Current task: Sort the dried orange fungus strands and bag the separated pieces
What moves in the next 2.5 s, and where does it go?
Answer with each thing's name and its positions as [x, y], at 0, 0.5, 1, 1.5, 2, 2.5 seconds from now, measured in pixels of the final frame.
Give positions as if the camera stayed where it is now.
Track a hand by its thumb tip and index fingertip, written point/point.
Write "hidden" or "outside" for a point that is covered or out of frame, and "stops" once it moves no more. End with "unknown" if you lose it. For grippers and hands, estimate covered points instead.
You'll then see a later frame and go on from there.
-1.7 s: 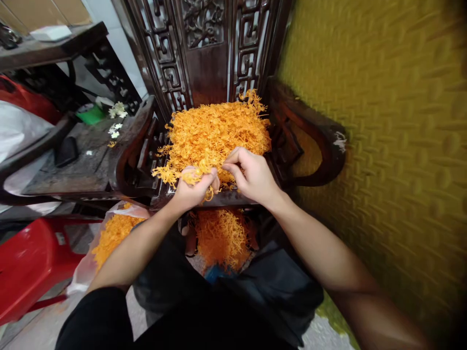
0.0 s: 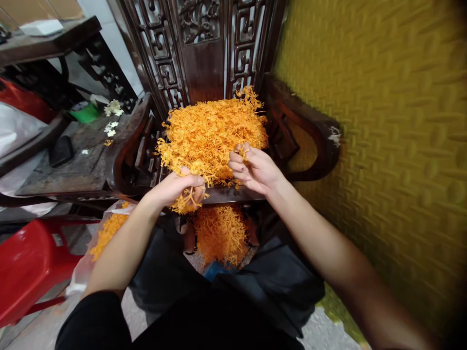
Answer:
tangled orange fungus sprig: [187, 193] [197, 200] [198, 196] [200, 192] [190, 185] [190, 187]
left hand: [206, 181]/[197, 204] [218, 203]/[204, 220] [224, 189]/[207, 205] [225, 180]/[211, 191] [214, 161]/[204, 177] [215, 163]/[206, 181]
right hand: [239, 148]/[243, 154] [215, 184]/[210, 182] [218, 157]/[229, 170] [239, 131]/[246, 149] [241, 140]/[240, 152] [243, 149]/[240, 141]

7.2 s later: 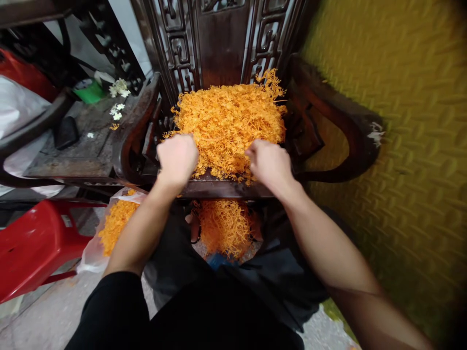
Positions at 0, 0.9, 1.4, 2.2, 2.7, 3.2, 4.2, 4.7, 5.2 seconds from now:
branched orange fungus sprig: hidden [218, 169] [210, 174] [218, 172] [222, 155] [213, 169] [176, 116] hidden hidden
handful of small orange fungus pieces: hidden hidden hidden [280, 152] hidden hidden [259, 155] [289, 140] [322, 123]
left hand: [188, 141]/[185, 148] [236, 156]/[230, 149] [233, 158]/[225, 156] [225, 150]/[214, 148] [222, 137]/[231, 137] [231, 140]/[230, 142] [194, 111]/[190, 114] [230, 134]/[210, 109] [229, 147]/[217, 159]
right hand: [251, 153]/[251, 155] [234, 151]/[234, 152] [255, 143]/[251, 144] [268, 146]/[278, 141] [226, 169]/[221, 162] [229, 157]/[227, 157] [241, 155]/[238, 153] [249, 134]/[242, 145] unknown

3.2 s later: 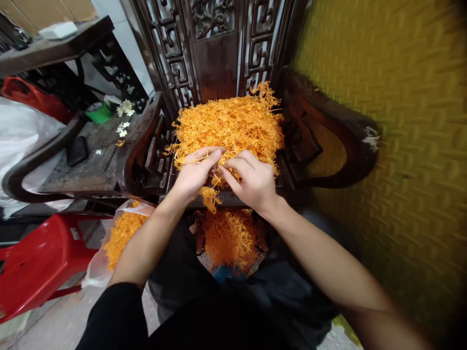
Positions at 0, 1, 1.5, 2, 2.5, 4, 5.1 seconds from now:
branched orange fungus sprig: [209, 180] [173, 132] hidden hidden hidden hidden hidden
branched orange fungus sprig: hidden hidden hidden [217, 180] [227, 198] [225, 168] [220, 172]
handful of small orange fungus pieces: hidden [252, 165] [279, 150] [310, 133] [348, 112] [242, 169] hidden
left hand: [225, 151]/[225, 154] [189, 127]/[186, 130] [223, 147]/[204, 124] [224, 158]/[213, 170] [229, 173]/[223, 180] [228, 175]/[226, 159] [225, 179]/[230, 164]
right hand: [224, 168]/[223, 168] [235, 166]/[232, 164] [240, 147]/[236, 156] unknown

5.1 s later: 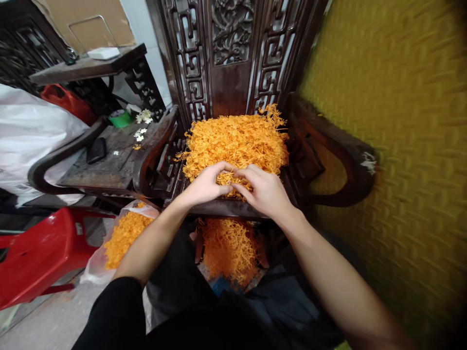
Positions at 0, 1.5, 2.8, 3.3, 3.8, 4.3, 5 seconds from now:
long orange fungus sprig: hidden [229, 190] [238, 194] [218, 203] [223, 203] [217, 200] [221, 211]
handful of small orange fungus pieces: hidden [304, 164] [256, 196] [272, 178] [273, 169] [269, 175] [264, 185]
left hand: [232, 186]/[238, 173] [219, 181]/[221, 176] [238, 178]/[239, 165] [228, 157]/[225, 169] [243, 167]/[235, 180] [234, 174]/[225, 185] [252, 194]/[235, 203]
right hand: [235, 183]/[234, 175] [302, 148]/[301, 158] [227, 189]/[233, 195] [264, 164]/[262, 157] [255, 160]/[259, 172] [268, 159]/[256, 158] [243, 185]/[248, 186]

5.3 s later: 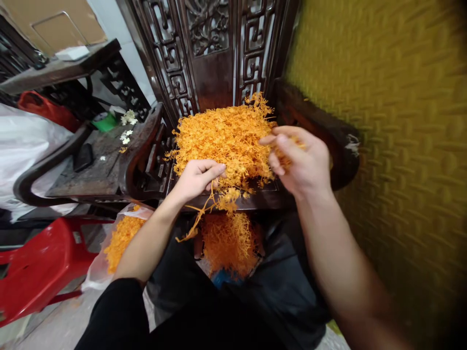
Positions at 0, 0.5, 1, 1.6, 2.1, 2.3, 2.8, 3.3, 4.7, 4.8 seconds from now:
long orange fungus sprig: [212, 200] [216, 192] [186, 193] [194, 191] [191, 187] [196, 194] hidden hidden hidden hidden
handful of small orange fungus pieces: [287, 153] [245, 170] [275, 154] [227, 178] [256, 160] [237, 178] [239, 178] [242, 178] [244, 168] [242, 171]
left hand: [229, 165]/[225, 178] [227, 162]/[223, 177] [183, 143]/[185, 159] [187, 150]/[195, 165] [191, 161]/[196, 174] [183, 144]/[193, 161] [168, 137]/[198, 149] [224, 174]/[219, 170] [216, 155]/[207, 160] [218, 156]/[209, 161]
right hand: [284, 126]/[279, 132] [224, 170]/[225, 178] [258, 147]/[255, 150] [206, 174]/[214, 185] [242, 147]/[242, 157] [215, 180]/[218, 177] [236, 164]/[230, 158] [228, 177]/[223, 169] [223, 170]/[218, 160] [219, 170]/[215, 163]

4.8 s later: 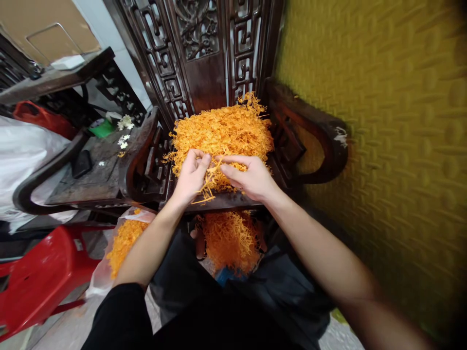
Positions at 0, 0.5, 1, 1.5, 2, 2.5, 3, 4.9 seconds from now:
forked orange fungus sprig: [211, 178] [229, 182] [223, 182] [229, 182] [231, 198] [225, 201] [221, 201] hidden
handful of small orange fungus pieces: [238, 167] [247, 157] [251, 156] [248, 165] [274, 154] [242, 167] [234, 171] [121, 255]
left hand: [215, 154]/[206, 160] [222, 157]/[207, 159] [212, 165]/[199, 160] [221, 172]/[206, 165] [223, 184]/[212, 172] [222, 165]/[216, 175] [222, 167]/[217, 179] [129, 242]/[124, 242]
right hand: [216, 168]/[213, 162] [227, 151]/[235, 160] [239, 154]/[241, 150] [229, 166]/[223, 161] [269, 128]/[273, 138] [223, 179]/[224, 149] [223, 172]/[222, 166] [240, 160]/[209, 164]

